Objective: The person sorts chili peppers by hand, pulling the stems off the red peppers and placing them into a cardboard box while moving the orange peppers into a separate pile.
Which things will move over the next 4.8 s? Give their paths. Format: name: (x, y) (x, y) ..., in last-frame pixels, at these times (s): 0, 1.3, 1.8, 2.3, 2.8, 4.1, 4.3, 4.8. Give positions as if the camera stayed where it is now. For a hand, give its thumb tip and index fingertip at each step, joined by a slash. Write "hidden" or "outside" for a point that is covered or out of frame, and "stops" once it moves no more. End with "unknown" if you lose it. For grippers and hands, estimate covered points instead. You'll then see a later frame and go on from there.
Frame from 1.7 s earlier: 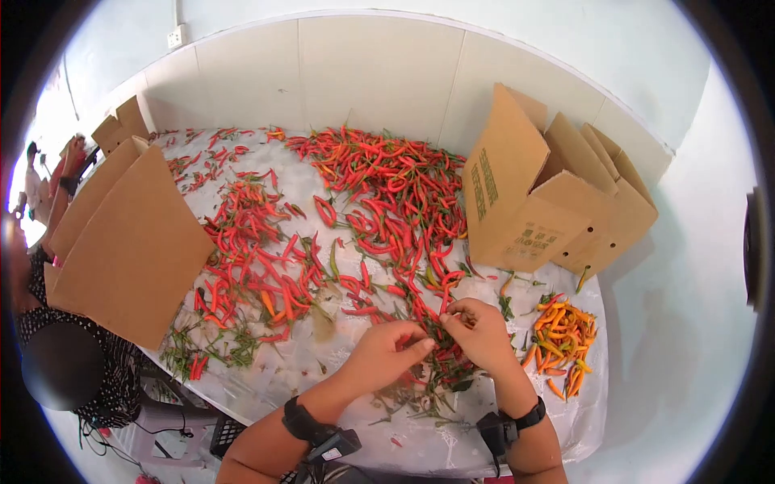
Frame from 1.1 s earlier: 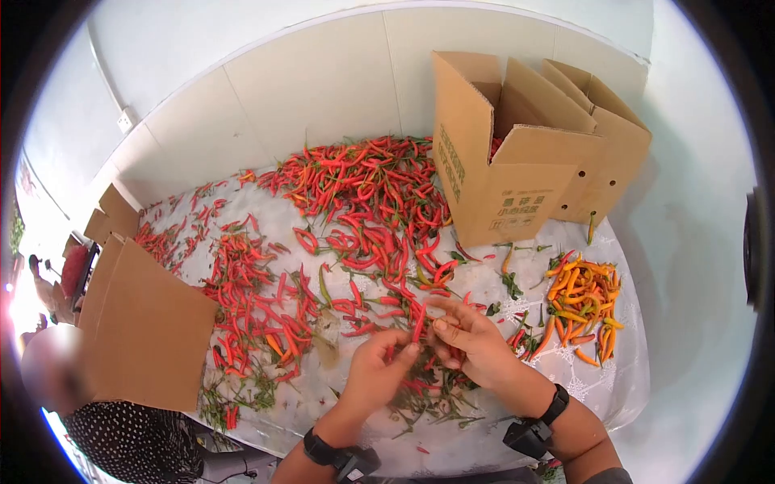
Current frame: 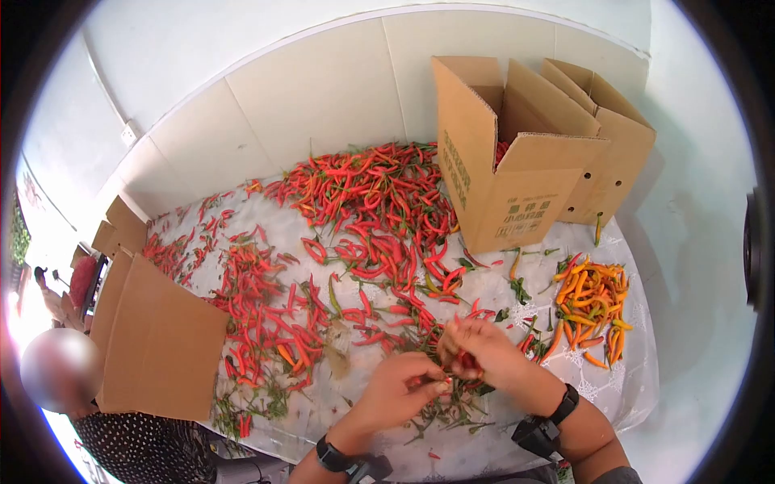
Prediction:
handful of red chili peppers: (466, 359) hidden (443, 328) (455, 350) (491, 329) (487, 329) (490, 323) (528, 319)
bunch of red chili peppers: hidden hidden hidden hidden (377, 340) (384, 349) (405, 350) (415, 357)
left hand: (445, 391)/(441, 380) (395, 339)/(395, 336) (431, 358)/(428, 351) (428, 363)/(429, 363) (395, 332)/(393, 321) (402, 349)/(396, 341) (414, 352)/(405, 344) (416, 366)/(401, 356)
right hand: (450, 321)/(450, 350) (435, 320)/(437, 313) (443, 335)/(435, 337) (428, 352)/(429, 351) (488, 288)/(475, 294) (465, 340)/(466, 336) (469, 333)/(469, 329) (526, 271)/(502, 297)

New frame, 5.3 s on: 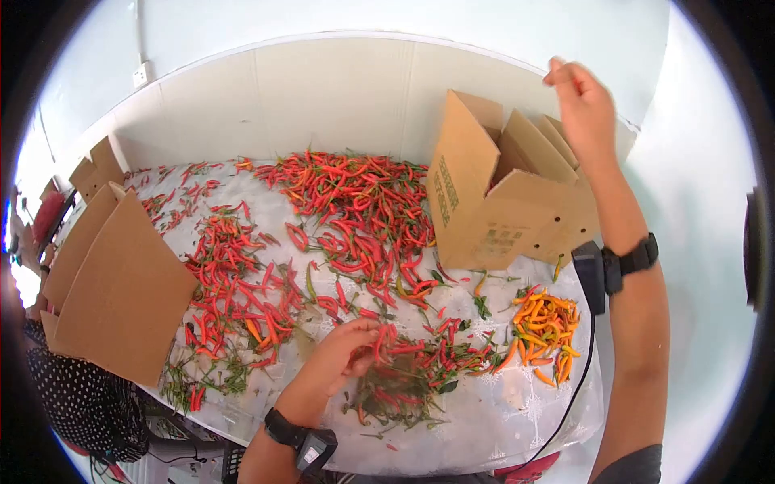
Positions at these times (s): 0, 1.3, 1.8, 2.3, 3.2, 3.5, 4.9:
bunch of red chili peppers: (377, 345) (359, 344) (359, 344) (359, 343) (379, 350) (381, 337) (391, 335)
left hand: (375, 332)/(382, 340) (356, 317)/(375, 319) (365, 322)/(363, 323) (386, 346)/(376, 349) (410, 356)/(408, 346) (392, 339)/(399, 342) (387, 336)/(389, 339)
right hand: (551, 64)/(552, 85) (390, 345)/(385, 333) (502, 426)/(507, 414) (414, 382)/(413, 369) (410, 365)/(412, 361) (407, 368)/(405, 360) (519, 345)/(517, 332)

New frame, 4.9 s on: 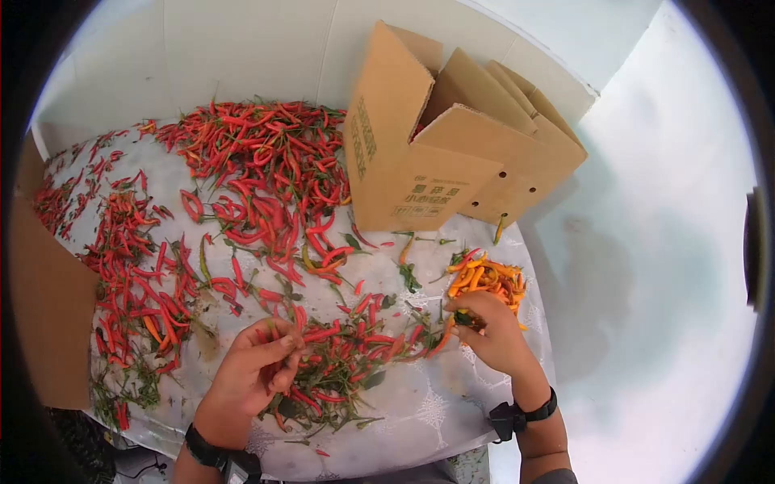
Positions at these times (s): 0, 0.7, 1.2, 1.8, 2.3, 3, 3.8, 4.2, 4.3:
bunch of red chili peppers: (291, 333) (272, 349) (261, 356) (258, 356) (295, 345) (295, 359) (288, 368) stops
greenish-brown chili pepper: hidden hidden hidden (417, 329) (355, 346) (330, 360) (313, 377) (301, 374) (300, 376)
left hand: (286, 336)/(289, 338) (272, 325)/(271, 326) (272, 328)/(274, 327) (269, 329)/(271, 327) (307, 353)/(312, 345) (331, 374)/(324, 361) (322, 379)/(324, 378) (314, 383)/(313, 378) (311, 381)/(310, 377)
right hand: (458, 329)/(455, 314) (427, 336)/(426, 321) (423, 324)/(419, 313) (427, 319)/(433, 313) (354, 359)/(350, 338) (336, 367)/(336, 359) (335, 360)/(327, 373) (325, 356)/(321, 375) (324, 358)/(317, 371)

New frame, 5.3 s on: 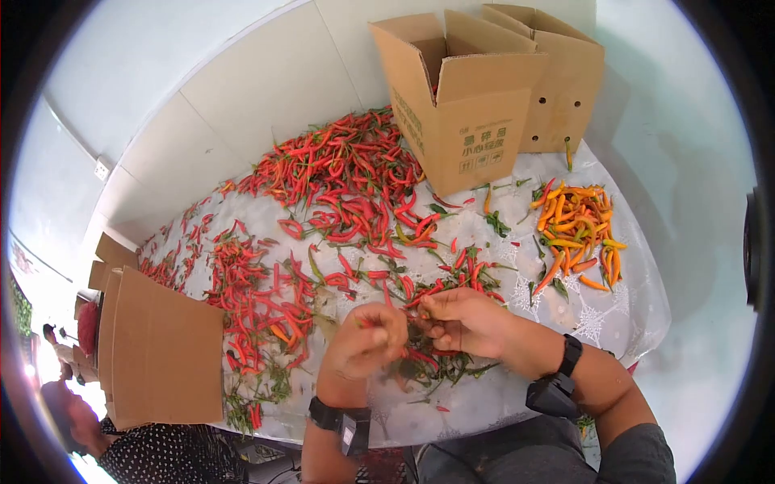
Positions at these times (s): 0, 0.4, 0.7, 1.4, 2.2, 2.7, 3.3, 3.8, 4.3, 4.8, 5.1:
bunch of red chili peppers: (369, 324) (356, 308) (364, 314) (389, 311) (395, 322) (382, 315) (383, 316) (328, 304) (351, 306) (373, 311) (356, 311)
greenish-brown chili pepper: (367, 305) (354, 296) hidden hidden hidden hidden hidden hidden hidden hidden hidden
left hand: (373, 327)/(390, 327) (348, 284)/(358, 278) (358, 288)/(367, 280) (409, 305)/(415, 303) (424, 324)/(426, 318) (405, 313)/(413, 308) (400, 305)/(411, 314) (316, 281)/(327, 286) (362, 288)/(364, 286) (354, 279)/(369, 296) (326, 276)/(346, 291)
right hand: (425, 297)/(421, 313) (564, 408)/(553, 400) (418, 365)/(421, 352) (432, 314)/(429, 306) (443, 301)/(444, 308) (663, 309)/(645, 323) (446, 282)/(450, 269) (442, 118)/(443, 106) (442, 282)/(444, 270) (434, 305)/(439, 284) (454, 292)/(451, 281)

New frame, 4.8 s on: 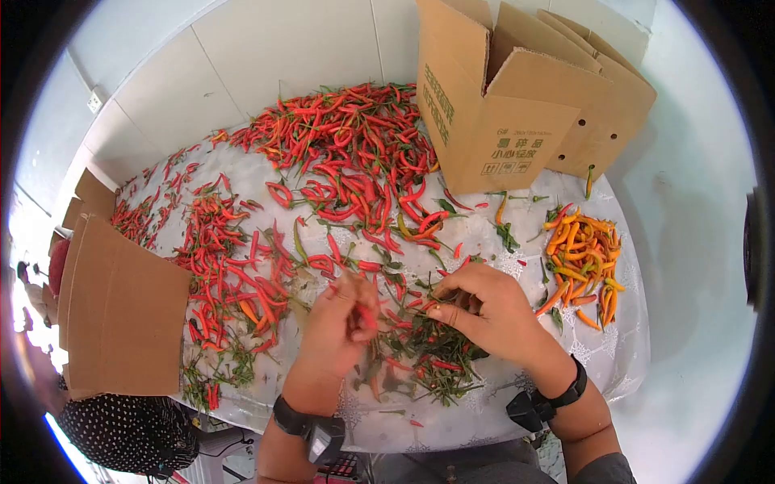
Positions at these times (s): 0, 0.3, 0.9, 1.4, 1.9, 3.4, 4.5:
bunch of red chili peppers: (363, 315) (343, 310) (399, 326) (393, 333) (385, 314) (383, 322) (356, 317)
red chili pepper: hidden hidden hidden hidden (415, 301) (430, 319) (572, 15)
left hand: (348, 274)/(362, 296) (314, 262)/(336, 285) (423, 328)/(411, 314) (423, 327)/(417, 337) (411, 308)/(413, 303) (419, 328)/(422, 328) (359, 289)/(374, 283)
right hand: (435, 320)/(443, 297) (457, 308)/(456, 295) (521, 268)/(520, 259) (486, 289)/(492, 282) (424, 341)/(427, 321) (445, 309)/(451, 300) (585, 22)/(585, 15)

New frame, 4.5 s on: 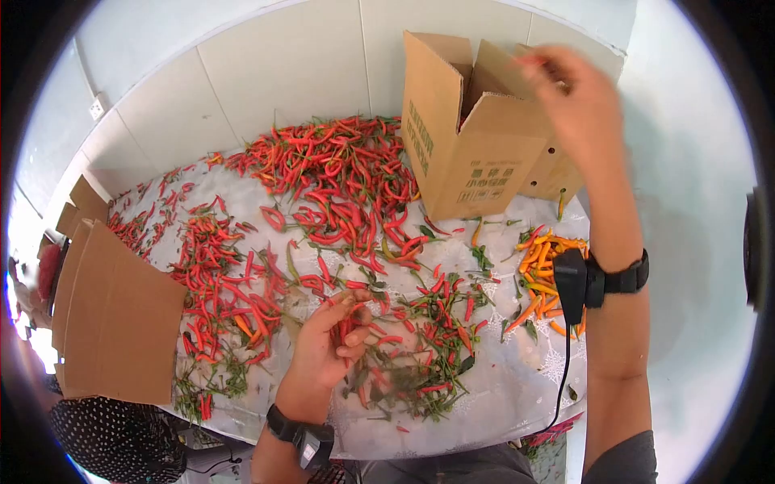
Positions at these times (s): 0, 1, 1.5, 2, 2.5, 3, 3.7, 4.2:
small bunch of red chili peppers: hidden hidden (474, 292) (511, 268) (479, 308) (489, 316) (490, 292) (477, 295)
left hand: (349, 302)/(362, 296) (353, 302)/(359, 302) (354, 303)/(360, 303) (357, 305)/(362, 305) (359, 306)/(365, 306) (358, 306)/(364, 304) (357, 303)/(363, 304) (364, 309)/(371, 310)
right hand: (543, 65)/(544, 59) (478, 276)/(474, 268) (474, 301)/(473, 288) (509, 259)/(504, 265) (483, 315)/(482, 305) (492, 327)/(492, 317) (473, 302)/(478, 306) (454, 311)/(462, 311)

